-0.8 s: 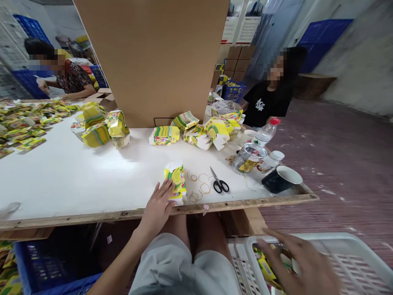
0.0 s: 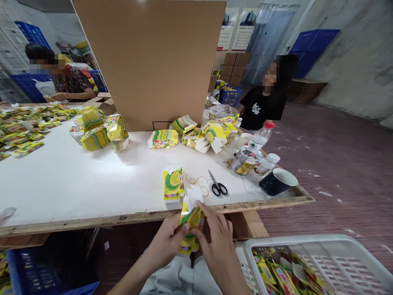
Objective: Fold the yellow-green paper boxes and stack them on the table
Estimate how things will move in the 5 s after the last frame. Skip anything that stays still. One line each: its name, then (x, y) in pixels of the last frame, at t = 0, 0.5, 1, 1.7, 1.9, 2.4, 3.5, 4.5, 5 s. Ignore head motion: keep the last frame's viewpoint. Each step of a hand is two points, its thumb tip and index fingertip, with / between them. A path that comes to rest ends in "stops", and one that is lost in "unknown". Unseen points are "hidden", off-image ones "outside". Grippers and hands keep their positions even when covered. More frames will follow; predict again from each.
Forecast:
yellow-green paper box: (191, 221) (187, 238) (191, 243) (200, 238) (203, 260) (258, 276) (273, 272) hidden hidden
yellow-green paper box: (173, 182) (173, 182) (173, 182) (173, 182) (173, 182) (173, 182) (173, 182) (201, 210) (188, 224)
left hand: (194, 223)/(199, 224) (188, 221)/(193, 228) (191, 223)/(196, 231) (197, 239)/(194, 207) (199, 253)/(196, 226) (232, 258)/(225, 228) (254, 265)/(239, 234) unknown
right hand: (197, 224)/(198, 204) (198, 232)/(194, 225) (202, 229)/(198, 227) (209, 228)/(207, 212) (209, 232)/(204, 240) (246, 239)/(232, 227) (254, 248)/(245, 234) (221, 215)/(202, 218) (193, 241)/(199, 214)

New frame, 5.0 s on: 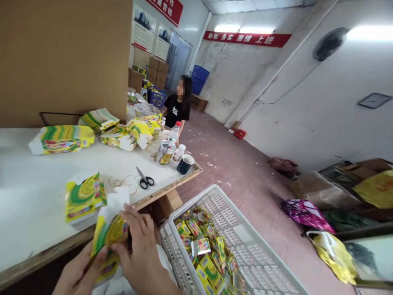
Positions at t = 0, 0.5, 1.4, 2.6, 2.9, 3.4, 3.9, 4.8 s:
yellow-green paper box: (111, 232) (123, 238) (133, 229) (137, 245) (136, 239) (140, 242) hidden hidden
yellow-green paper box: (84, 197) (84, 197) (84, 197) (84, 197) (84, 197) (84, 197) (85, 196) (122, 228)
left hand: (110, 248)/(114, 236) (121, 243)/(130, 239) (127, 229)/(119, 207) (134, 237)/(133, 215) (134, 232)/(139, 212) (139, 236)/(138, 215) (83, 216)/(84, 200) (124, 227)/(131, 220)
right hand: (114, 246)/(119, 214) (132, 241)/(128, 222) (142, 222)/(142, 210) (140, 223)/(139, 214) (142, 224)/(142, 209) (144, 218)/(137, 209) (160, 210)/(159, 207) (133, 227)/(124, 212)

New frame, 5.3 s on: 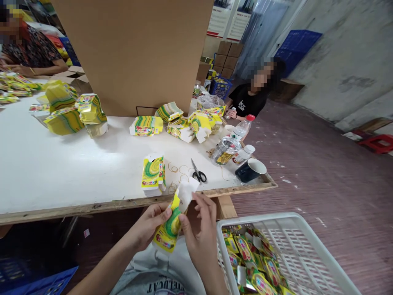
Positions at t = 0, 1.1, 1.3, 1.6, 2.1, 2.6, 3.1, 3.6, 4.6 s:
yellow-green paper box: (173, 220) (177, 225) (177, 224) (178, 231) hidden hidden hidden hidden hidden
yellow-green paper box: (153, 170) (153, 170) (153, 170) (153, 170) (153, 172) (175, 196) (171, 214) (165, 219) (170, 233)
left hand: (175, 210)/(183, 213) (176, 222)/(179, 204) (177, 222)/(182, 203) (177, 225)/(179, 203) (153, 190)/(153, 171) (165, 212)/(167, 191) (172, 215)/(179, 215) (166, 211)/(173, 214) (169, 232)/(169, 213)
right hand: (186, 213)/(191, 195) (200, 209)/(190, 203) (185, 215)/(184, 200) (182, 215)/(183, 203) (231, 229)/(237, 219) (182, 201)/(179, 202) (182, 216)/(178, 202) (179, 217)/(176, 216) (183, 215)/(181, 211)

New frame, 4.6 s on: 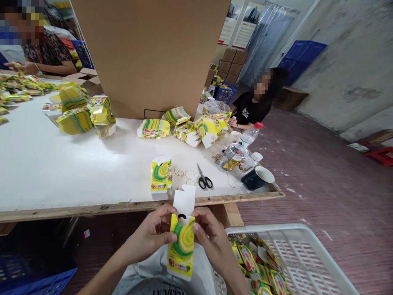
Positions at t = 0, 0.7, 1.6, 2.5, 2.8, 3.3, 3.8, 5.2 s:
yellow-green paper box: (182, 240) (179, 227) (178, 231) (191, 234) hidden hidden hidden hidden
yellow-green paper box: (161, 174) (161, 174) (161, 174) (161, 174) (161, 176) (184, 207) (180, 220) (177, 222)
left hand: (180, 239)/(179, 219) (179, 226)/(184, 206) (179, 224)/(180, 202) (181, 224)/(187, 205) (158, 191)/(163, 180) (176, 221)/(177, 198) (181, 225)/(187, 226) (175, 210)/(179, 211)
right hand: (193, 222)/(190, 217) (187, 219)/(184, 205) (182, 218)/(183, 207) (208, 223)/(204, 220) (239, 235)/(239, 228) (191, 215)/(188, 215) (192, 229)/(185, 214) (184, 217)/(182, 222)

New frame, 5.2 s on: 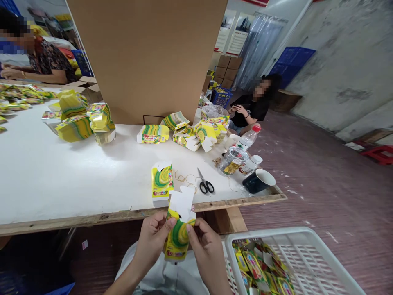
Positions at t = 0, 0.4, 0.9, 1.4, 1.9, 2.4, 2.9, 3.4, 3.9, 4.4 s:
yellow-green paper box: (180, 229) (185, 227) (188, 242) (186, 241) (186, 238) (195, 245) hidden hidden hidden hidden
yellow-green paper box: (162, 180) (162, 180) (162, 180) (162, 180) (162, 180) (162, 180) (166, 183) (174, 201) (174, 207) (176, 225)
left hand: (178, 217)/(182, 218) (180, 232)/(177, 204) (184, 244)/(180, 206) (185, 238)/(188, 214) (185, 237)/(188, 212) (191, 238)/(193, 215) (168, 211)/(171, 191) (161, 204)/(167, 192) (175, 216)/(181, 206) (170, 224)/(178, 224)
right hand: (188, 224)/(185, 229) (196, 226)/(195, 209) (200, 223)/(199, 209) (194, 225)/(193, 212) (192, 227)/(195, 213) (208, 228)/(206, 221) (198, 210)/(196, 209) (185, 210)/(184, 210) (184, 218)/(188, 198) (181, 228)/(177, 222)

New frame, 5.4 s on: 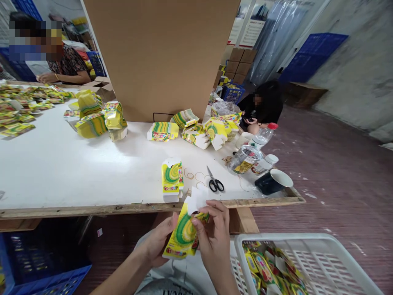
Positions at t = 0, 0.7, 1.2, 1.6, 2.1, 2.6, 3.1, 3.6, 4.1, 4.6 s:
yellow-green paper box: (185, 229) (189, 223) (187, 248) (187, 237) (188, 236) hidden hidden hidden hidden hidden
yellow-green paper box: (172, 175) (172, 175) (172, 175) (172, 175) (172, 175) (173, 176) (177, 180) (177, 194) (187, 212) (187, 226)
left hand: (178, 213)/(195, 223) (187, 216)/(192, 216) (185, 244)/(186, 219) (186, 236)/(190, 209) (189, 234)/(191, 207) (174, 197)/(176, 180) (172, 200)/(180, 194) (176, 202)/(178, 187) (184, 215)/(191, 224) (187, 218)/(195, 221)
right hand: (199, 217)/(199, 212) (193, 219)/(189, 219) (198, 223)/(194, 227) (206, 219)/(200, 211) (191, 221)/(193, 209) (252, 240)/(253, 232) (184, 188)/(185, 189) (190, 202)/(190, 201) (194, 220)/(190, 208) (196, 220)/(197, 213)

